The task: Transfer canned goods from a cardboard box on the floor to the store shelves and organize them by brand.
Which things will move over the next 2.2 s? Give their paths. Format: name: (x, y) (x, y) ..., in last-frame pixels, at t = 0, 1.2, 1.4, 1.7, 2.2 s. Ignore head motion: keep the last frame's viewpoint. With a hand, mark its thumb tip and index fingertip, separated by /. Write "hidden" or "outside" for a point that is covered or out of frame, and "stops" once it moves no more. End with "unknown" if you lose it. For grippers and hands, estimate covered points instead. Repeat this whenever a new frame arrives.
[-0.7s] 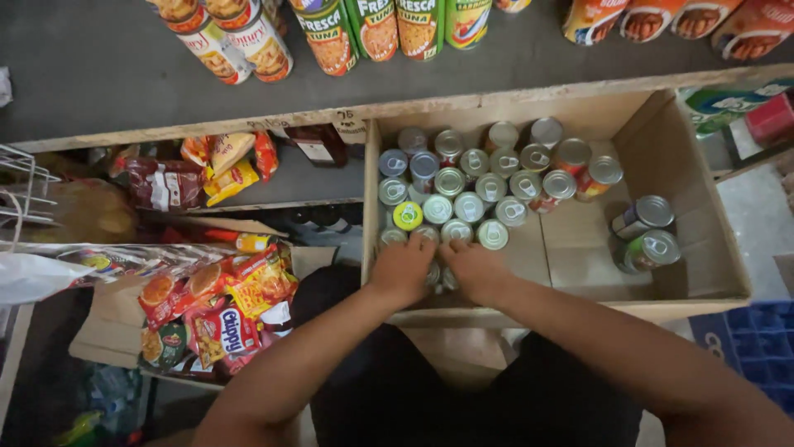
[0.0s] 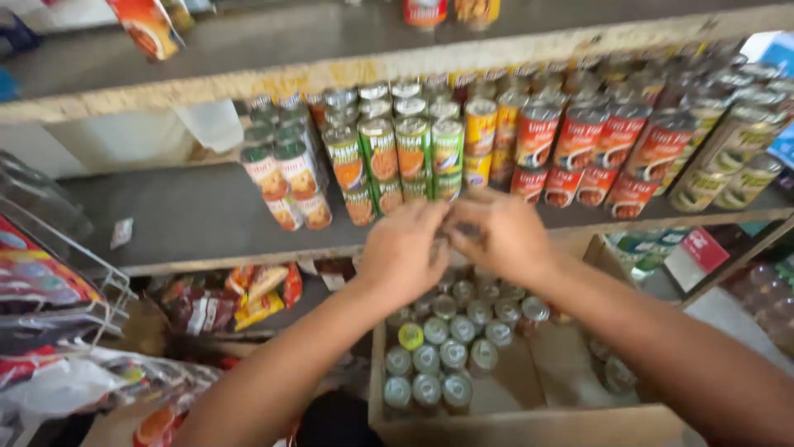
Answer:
stack of two red and yellow 555 sardine cans: (424, 11) outside outside outside (514, 144)
left hand: (443, 251)/(444, 212) outside outside outside (517, 185)/(475, 109)
right hand: (454, 241)/(454, 227) outside outside outside (509, 130)/(536, 44)

